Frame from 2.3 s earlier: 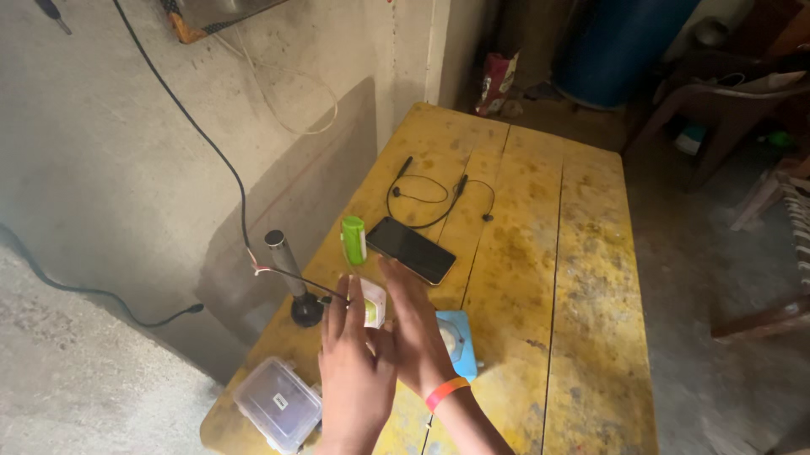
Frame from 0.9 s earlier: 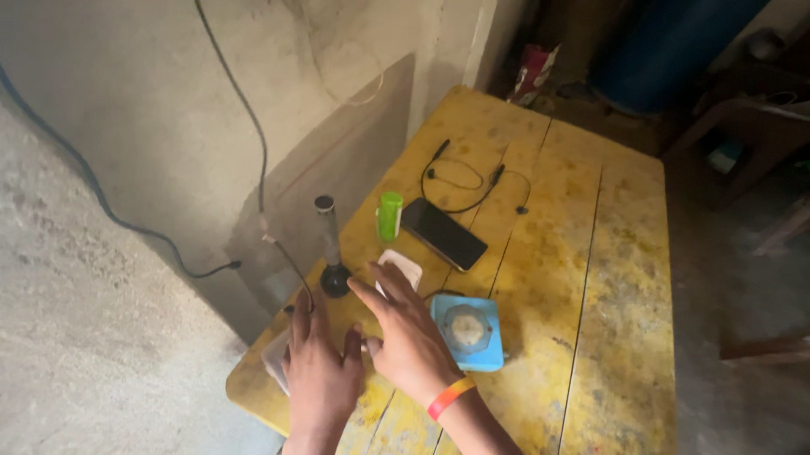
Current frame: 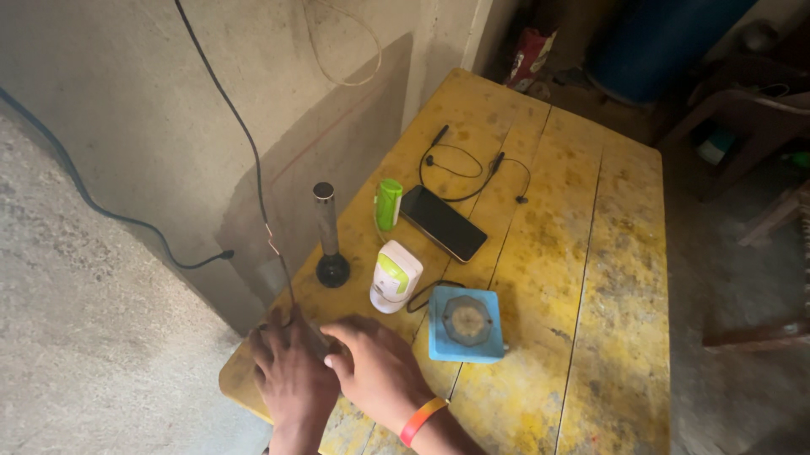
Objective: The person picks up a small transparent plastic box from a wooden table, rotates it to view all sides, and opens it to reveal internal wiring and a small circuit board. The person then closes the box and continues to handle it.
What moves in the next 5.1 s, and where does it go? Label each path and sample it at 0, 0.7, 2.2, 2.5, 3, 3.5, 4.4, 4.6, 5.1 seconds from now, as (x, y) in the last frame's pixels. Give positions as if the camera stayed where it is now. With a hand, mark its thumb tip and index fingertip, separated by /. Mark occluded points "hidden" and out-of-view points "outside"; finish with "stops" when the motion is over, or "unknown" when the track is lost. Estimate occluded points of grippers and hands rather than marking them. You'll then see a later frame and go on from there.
small transparent plastic box: (301, 354) (310, 350) (305, 221) (311, 202) (294, 193) (301, 203) (383, 163) (414, 156) (430, 173)
left hand: (337, 351)/(291, 305) (333, 350)/(302, 308) (270, 154)/(258, 121) (315, 172)/(284, 110) (315, 175)/(277, 91) (286, 156)/(298, 112) (278, 120)/(269, 85) (333, 131)/(347, 87) (393, 139)/(374, 118)
right hand: (331, 358)/(329, 329) (345, 376)/(329, 342) (318, 197)/(342, 143) (307, 208)/(338, 135) (300, 191)/(345, 125) (299, 187)/(347, 111) (429, 166)/(472, 101) (460, 165)/(498, 98) (478, 170)/(474, 136)

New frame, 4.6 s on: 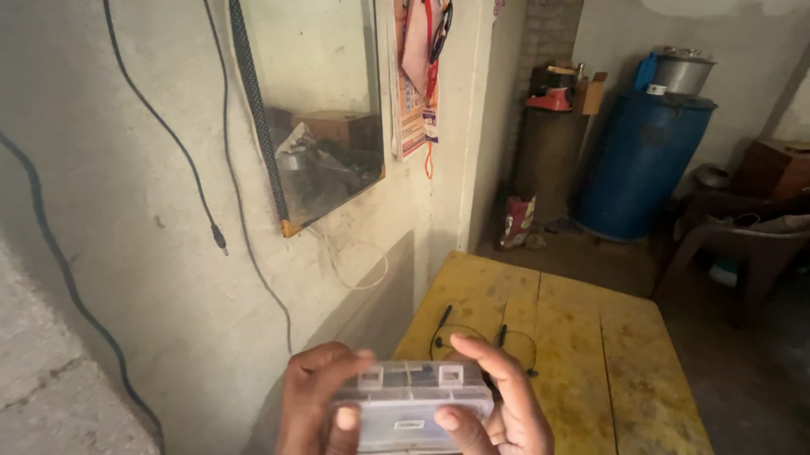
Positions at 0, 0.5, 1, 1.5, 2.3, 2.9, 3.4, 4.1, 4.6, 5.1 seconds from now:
small transparent plastic box: (411, 407) (426, 416) (428, 410) (387, 377) (349, 352) (350, 373) (338, 383) (376, 376) (370, 386) (356, 390)
left hand: (352, 406)/(360, 364) (394, 399)/(380, 382) (393, 404)/(378, 359) (339, 371)/(342, 347) (285, 380)/(320, 350) (320, 391)/(308, 362) (307, 400)/(294, 362) (364, 394)/(332, 363) (360, 409)/(326, 368) (337, 409)/(316, 375)
right hand: (446, 411)/(466, 349) (460, 412)/(455, 378) (465, 396)/(470, 350) (440, 420)/(430, 314) (435, 330)/(430, 288) (444, 357)/(442, 359) (436, 366)/(429, 376) (461, 366)/(459, 375) (465, 364)/(464, 386) (455, 373)/(452, 387)

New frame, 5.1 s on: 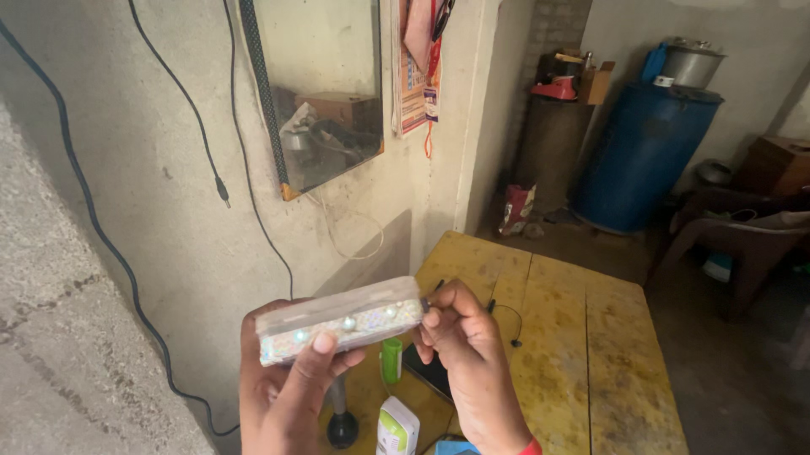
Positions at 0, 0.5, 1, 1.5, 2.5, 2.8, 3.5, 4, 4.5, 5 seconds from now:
small transparent plastic box: (339, 321) (345, 331) (332, 328) (352, 321) (343, 304) (351, 309) (368, 280) (362, 247) (381, 280) (387, 293)
left hand: (321, 333)/(305, 310) (324, 346)/(304, 308) (308, 360)/(287, 306) (284, 359)/(316, 289) (326, 344)/(283, 285) (331, 354)/(313, 291) (338, 336)/(326, 262) (350, 299)/(287, 217) (361, 323)/(311, 251) (359, 324)/(320, 263)
right hand: (428, 310)/(425, 323) (434, 315)/(428, 316) (416, 336)/(418, 287) (416, 336)/(425, 302) (414, 327)/(423, 290) (372, 358)/(393, 329) (421, 330)/(434, 315) (433, 272)/(443, 248) (448, 290)/(470, 252) (434, 303)/(465, 241)

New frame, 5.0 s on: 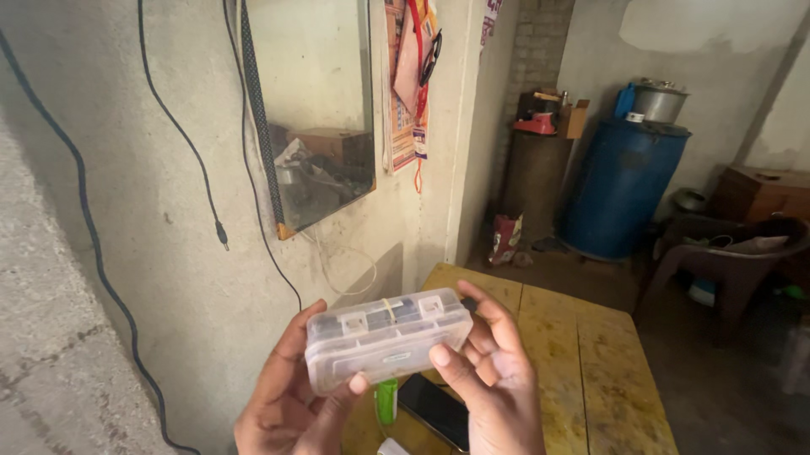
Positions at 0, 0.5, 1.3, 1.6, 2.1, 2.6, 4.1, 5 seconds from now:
small transparent plastic box: (387, 339) (394, 379) (373, 373) (355, 350) (320, 353) (348, 376) (401, 357) (411, 341)
left hand: (360, 371)/(320, 309) (334, 378)/(333, 370) (320, 366)/(361, 346) (320, 357)/(337, 320) (266, 356)/(292, 317) (306, 365)/(337, 339) (421, 419)/(389, 353) (446, 424)/(388, 348)
right hand: (434, 348)/(462, 284) (453, 353)/(460, 303) (346, 402)/(348, 371) (344, 380)/(356, 313) (364, 447)/(372, 379) (335, 400)/(353, 319) (466, 357)/(412, 346) (462, 358)/(416, 338)

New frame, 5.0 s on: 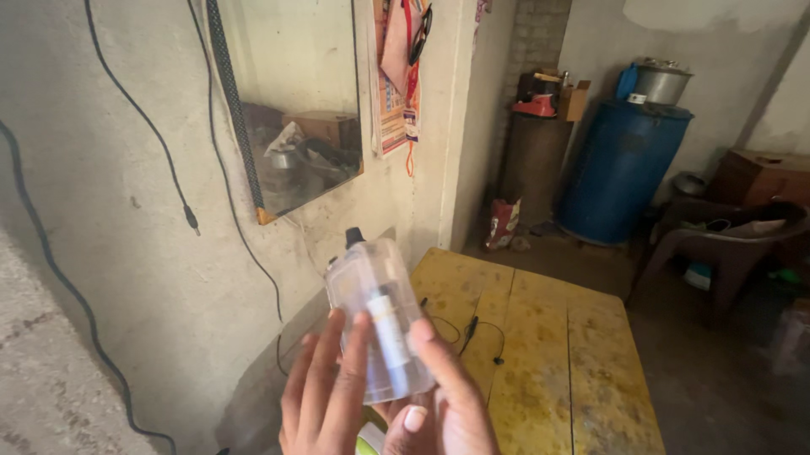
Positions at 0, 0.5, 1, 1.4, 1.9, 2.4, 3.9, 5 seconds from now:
small transparent plastic box: (380, 321) (348, 323) (332, 338) (350, 352) (374, 379) (345, 254) (349, 319) (383, 427)
left hand: (411, 403)/(354, 328) (357, 383)/(318, 325) (337, 364)/(308, 318) (335, 363)/(326, 328) (333, 390)/(348, 355) (322, 294)/(297, 249) (313, 329)/(323, 301) outside/(319, 403)
right hand: (430, 338)/(388, 318) (345, 363)/(402, 271) (364, 358)/(395, 287) (381, 378)/(409, 301) (397, 401)/(394, 311) (385, 288)/(401, 232) (367, 329)/(371, 274) (436, 430)/(438, 381)

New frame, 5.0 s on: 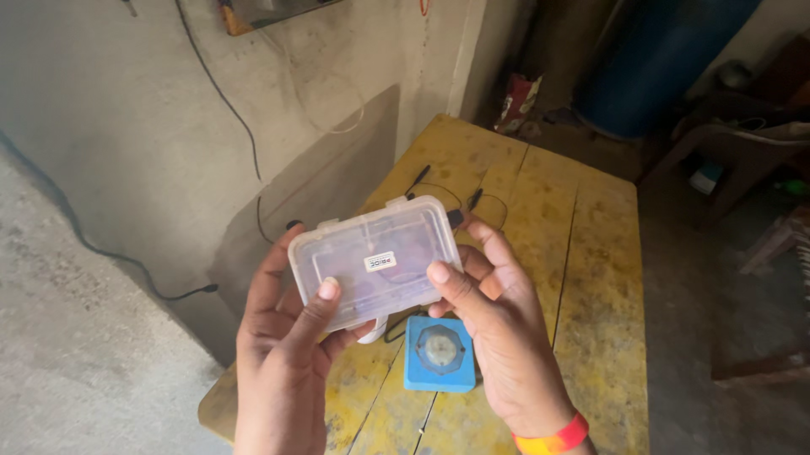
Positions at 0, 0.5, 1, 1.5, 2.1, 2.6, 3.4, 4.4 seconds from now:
small transparent plastic box: (376, 263) (385, 254) (390, 234) (389, 224) (402, 205) (410, 247) (405, 291) (422, 263)
left hand: (329, 286)/(304, 235) (340, 272)/(314, 223) (343, 250)/(326, 213) (346, 225)/(335, 192) (371, 226)/(343, 208) (377, 281)/(344, 245) (373, 316)/(367, 269) (401, 289)/(367, 243)
right hand: (437, 269)/(443, 224) (445, 260)/(445, 222) (451, 248)/(460, 210) (442, 244)/(462, 211) (478, 197)/(472, 167) (453, 228)/(436, 210) (423, 309)/(411, 242) (456, 268)/(463, 225)

